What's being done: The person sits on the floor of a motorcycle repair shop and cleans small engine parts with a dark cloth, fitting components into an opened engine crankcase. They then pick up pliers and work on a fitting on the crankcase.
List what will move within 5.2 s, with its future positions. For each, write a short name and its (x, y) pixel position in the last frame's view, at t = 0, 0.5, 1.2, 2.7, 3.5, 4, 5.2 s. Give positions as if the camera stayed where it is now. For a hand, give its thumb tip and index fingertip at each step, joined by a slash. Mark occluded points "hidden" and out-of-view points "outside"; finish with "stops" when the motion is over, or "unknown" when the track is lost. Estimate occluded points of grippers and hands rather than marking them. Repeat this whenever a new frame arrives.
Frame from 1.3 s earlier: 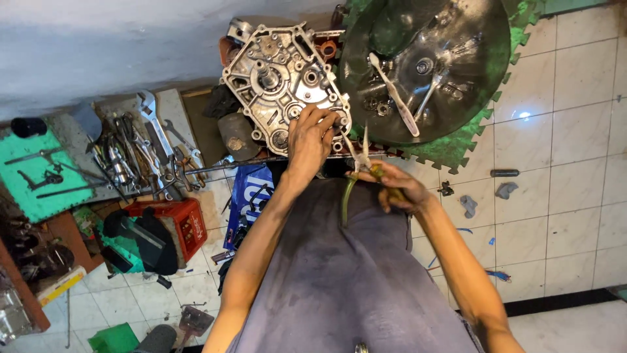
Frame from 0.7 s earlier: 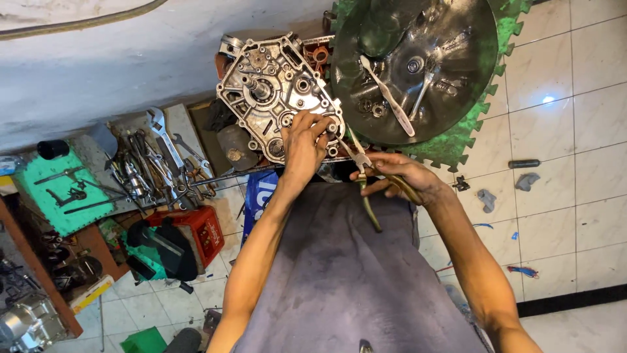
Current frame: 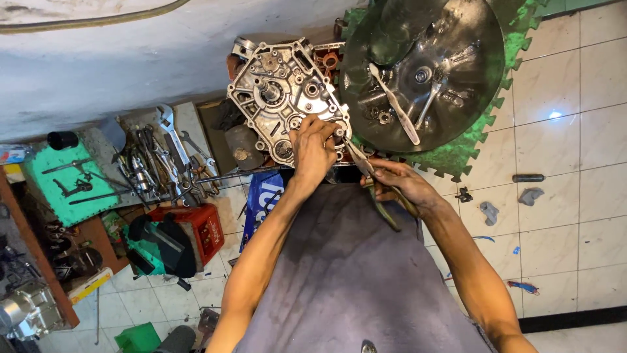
long-nose pliers with yellow-green handles: (369, 173) (360, 185) (387, 161) (388, 151) (390, 164) (372, 187) (352, 188)
left hand: (326, 144)/(337, 126) (335, 140)/(339, 127) (336, 143)/(341, 128) (338, 143)/(340, 129) (334, 147)/(337, 134) (330, 140)/(333, 128) (336, 147)/(331, 131)
right hand: (378, 173)/(364, 163) (375, 210)/(359, 181) (405, 203)/(389, 156) (413, 171)/(389, 141) (396, 184)/(397, 161) (373, 200)/(370, 195) (351, 200)/(347, 200)

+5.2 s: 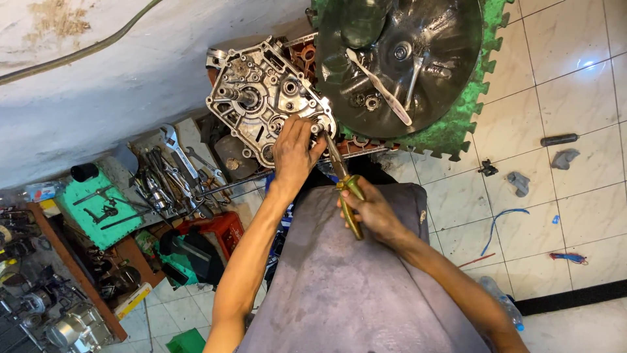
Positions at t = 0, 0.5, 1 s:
long-nose pliers with yellow-green handles: (344, 179) (341, 181) (353, 152)
right hand: (344, 192)/(342, 192) (336, 190)/(336, 187) (347, 169)/(352, 148)

